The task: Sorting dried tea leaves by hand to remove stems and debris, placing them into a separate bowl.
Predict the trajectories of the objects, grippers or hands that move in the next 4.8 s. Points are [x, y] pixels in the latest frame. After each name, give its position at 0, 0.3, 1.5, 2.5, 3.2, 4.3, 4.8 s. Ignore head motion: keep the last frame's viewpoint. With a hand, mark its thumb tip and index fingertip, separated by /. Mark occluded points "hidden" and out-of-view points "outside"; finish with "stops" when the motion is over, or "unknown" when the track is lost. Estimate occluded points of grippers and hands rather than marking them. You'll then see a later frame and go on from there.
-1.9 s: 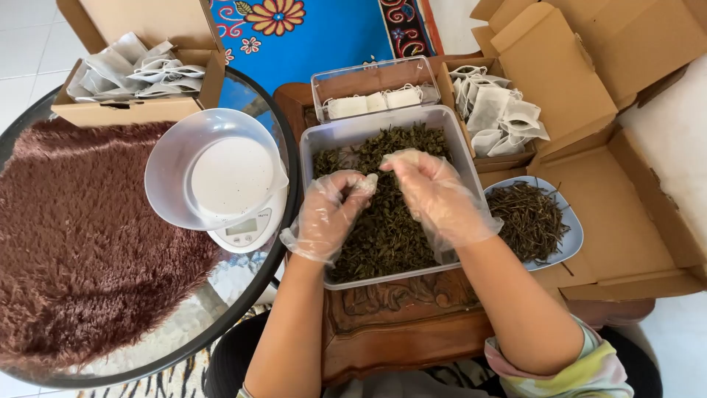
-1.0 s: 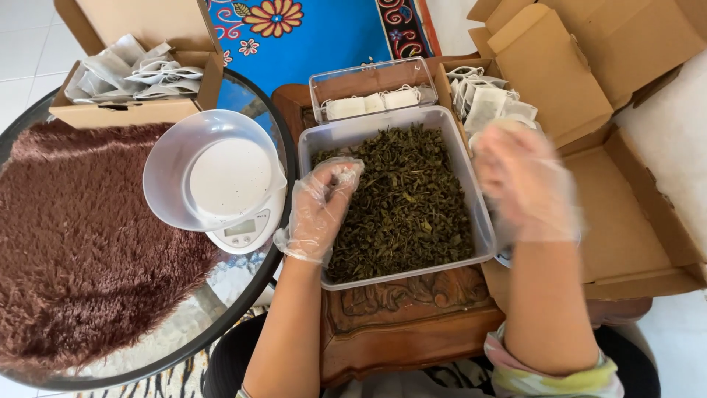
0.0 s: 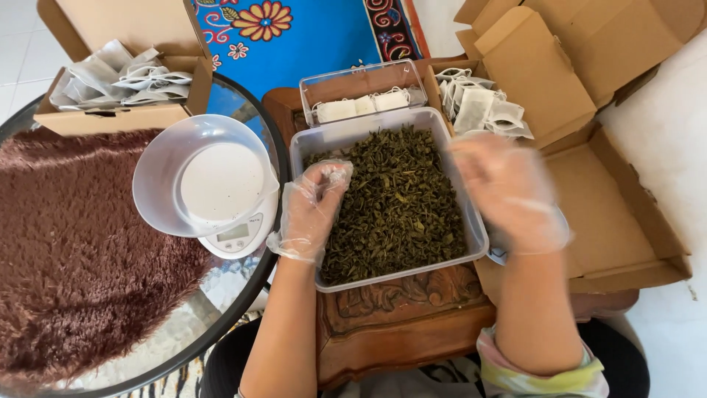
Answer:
dried tea sprig: hidden hidden [373, 187] hidden [382, 173] [419, 176] hidden
left hand: [344, 178]/[346, 167] [339, 177]/[338, 163] [354, 190]/[356, 183] [348, 188]/[349, 185] [367, 216]/[358, 206] [347, 177]/[346, 166] [328, 167]/[329, 159]
right hand: [461, 156]/[451, 152] [389, 197]/[385, 167] [383, 185]/[379, 171] [400, 170]/[399, 147] [396, 171]/[394, 169] [422, 174]/[417, 169] [522, 201]/[527, 187]

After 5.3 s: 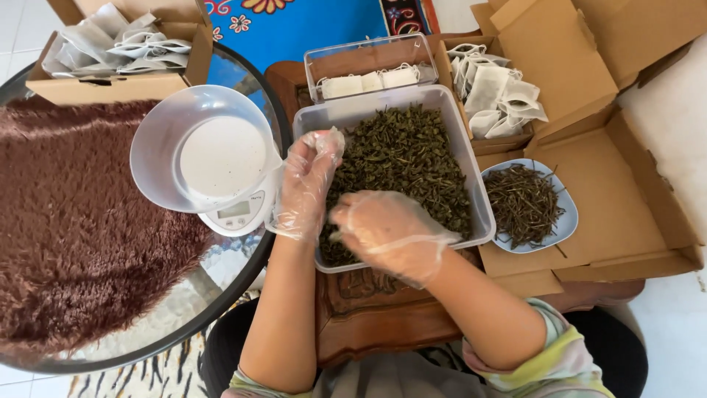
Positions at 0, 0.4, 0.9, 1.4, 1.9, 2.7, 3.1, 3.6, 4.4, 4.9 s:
left hand: [338, 146]/[332, 144] [337, 149]/[329, 150] [337, 155]/[336, 156] [328, 145]/[331, 141] [331, 145]/[333, 137] [328, 145]/[330, 139] [329, 147]/[332, 137] [324, 142]/[326, 136] stops
right hand: [347, 235]/[340, 225] [369, 197]/[355, 194] [501, 160]/[499, 155] [386, 233]/[401, 174] [381, 227]/[357, 179] [398, 140]/[395, 93] [384, 202]/[380, 179] [358, 239]/[335, 219] [400, 134]/[401, 94] [438, 132]/[421, 113]

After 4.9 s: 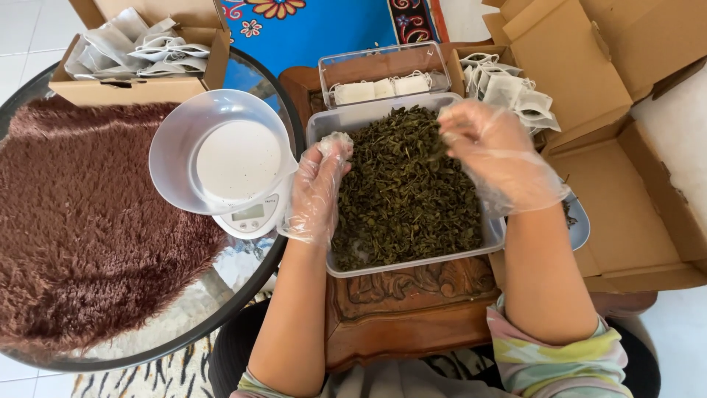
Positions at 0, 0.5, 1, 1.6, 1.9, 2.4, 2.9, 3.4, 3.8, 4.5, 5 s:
left hand: [338, 146]/[343, 141] [342, 150]/[347, 144] [344, 152]/[347, 145] [363, 158]/[363, 155] [374, 169]/[372, 168] [358, 160]/[359, 162] [358, 161]/[357, 167] [357, 161]/[353, 165] [371, 162]/[370, 171] [366, 159]/[366, 165] [349, 159]/[346, 158]
right hand: [455, 140]/[438, 121] [421, 162]/[407, 158] [400, 192]/[396, 195] [378, 170]/[372, 168] [377, 169]/[371, 161] [414, 194]/[410, 171] [398, 176]/[397, 173] [411, 150]/[406, 142] [407, 151]/[403, 152] [400, 155]/[396, 146] [418, 161]/[413, 157]

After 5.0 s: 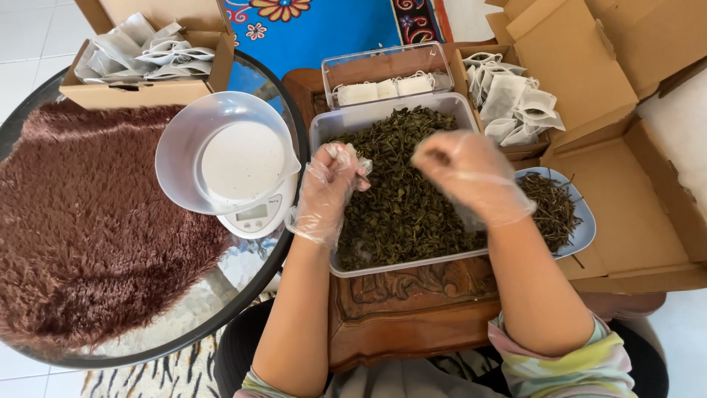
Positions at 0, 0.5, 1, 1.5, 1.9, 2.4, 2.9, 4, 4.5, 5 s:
dried tea sprig: hidden hidden [391, 171] [386, 182] [391, 189] [389, 190] [392, 167] [392, 169] [391, 174] [390, 180]
left hand: [350, 160]/[348, 160] [354, 163]/[350, 160] [363, 162]/[357, 155] [380, 173]/[373, 158] [387, 187]/[382, 166] [390, 190]/[385, 171] [375, 178]/[371, 162] [380, 183]/[372, 169] [389, 193]/[380, 169] [384, 208]/[382, 172]
right hand: [419, 162]/[414, 158] [407, 174]/[406, 176] [397, 182]/[389, 182] [392, 197]/[385, 193] [396, 201]/[383, 199] [392, 201]/[380, 194] [406, 174]/[393, 160] [402, 168]/[395, 161] [390, 197]/[359, 176] [387, 202]/[384, 199]

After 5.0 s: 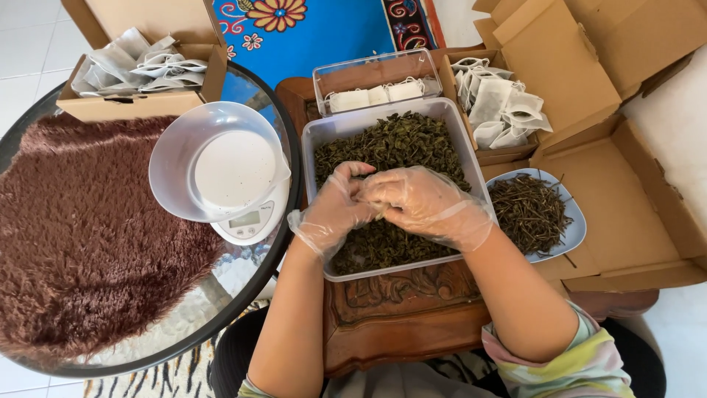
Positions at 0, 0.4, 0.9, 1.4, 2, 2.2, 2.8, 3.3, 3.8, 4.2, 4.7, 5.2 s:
dried tea sprig: [379, 184] [379, 188] [382, 178] [403, 166] hidden hidden hidden hidden hidden hidden hidden hidden
left hand: [375, 212]/[373, 176] [369, 178]/[368, 166] [384, 184]/[382, 168] [363, 176]/[360, 173] [354, 167]/[357, 166] [352, 172]/[348, 167] [348, 163]/[339, 165] [345, 161]/[339, 159] [345, 163]/[339, 163] [347, 164]/[342, 162] [349, 165]/[348, 160] [379, 184]/[384, 180]
right hand: [377, 206]/[374, 203] [377, 187]/[368, 185] [384, 186]/[377, 175] [403, 175]/[396, 169] [551, 186]/[537, 186] [564, 182]/[551, 157] [369, 257]/[372, 201] [407, 217]/[383, 199] [443, 176]/[418, 138] [415, 248]/[417, 208] [412, 205]/[415, 201] [391, 202]/[382, 195]

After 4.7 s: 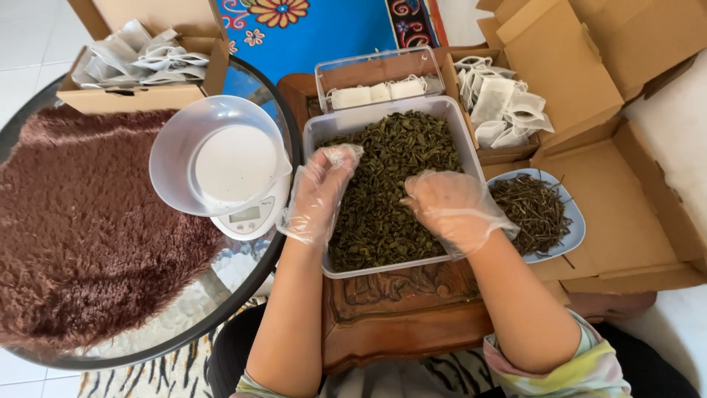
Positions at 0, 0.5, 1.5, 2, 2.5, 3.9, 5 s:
left hand: [351, 161]/[350, 156] [380, 181]/[386, 177] [398, 208]/[391, 193] [392, 248]/[402, 208] [406, 258]/[395, 226] [365, 160]/[370, 172] [371, 172]/[369, 163]
right hand: [413, 203]/[416, 199] [392, 199]/[383, 192] [549, 194]/[547, 186] [469, 156]/[460, 147] [348, 162]/[351, 154] [398, 151]/[388, 141] [389, 169]/[385, 151]

